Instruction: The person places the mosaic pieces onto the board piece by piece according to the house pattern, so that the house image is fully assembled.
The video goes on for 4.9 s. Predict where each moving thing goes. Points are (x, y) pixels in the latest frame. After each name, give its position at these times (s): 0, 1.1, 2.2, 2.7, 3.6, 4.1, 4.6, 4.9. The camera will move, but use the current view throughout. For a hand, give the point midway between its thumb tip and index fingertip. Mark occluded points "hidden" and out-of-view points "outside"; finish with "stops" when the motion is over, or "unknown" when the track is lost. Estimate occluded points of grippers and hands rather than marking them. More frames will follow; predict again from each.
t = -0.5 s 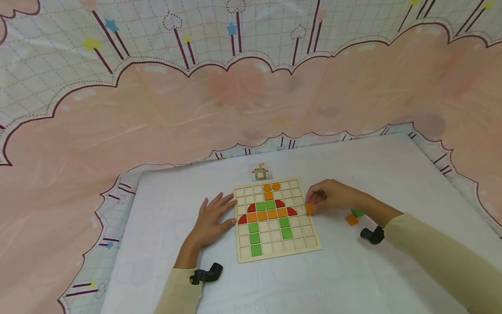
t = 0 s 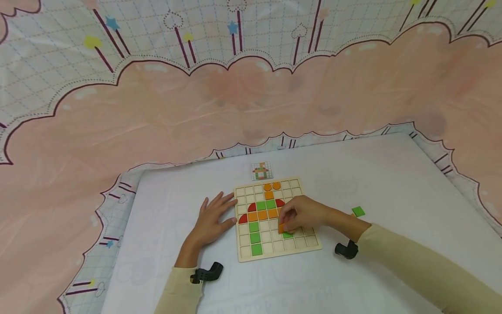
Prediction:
orange square tile: (282, 229) (267, 248) stops
orange square tile: (353, 219) (353, 219) (353, 219) (353, 219) (337, 208) (302, 219) (281, 239) (279, 245)
right hand: (276, 228) (262, 247) (314, 212) (344, 218) (331, 208) (297, 218) (276, 237) (273, 242)

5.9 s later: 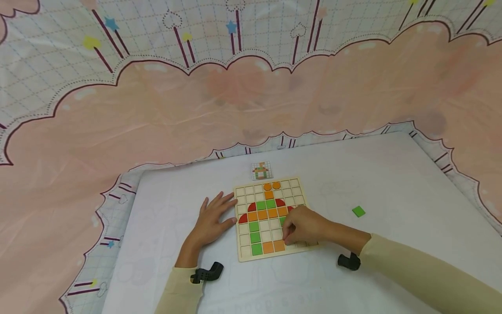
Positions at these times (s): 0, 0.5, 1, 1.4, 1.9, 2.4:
green square tile: (358, 211) (358, 211) (358, 211) (359, 211) (330, 220) (298, 232)
right hand: (280, 242) (317, 214) (351, 212) (354, 212) (325, 217) (294, 231)

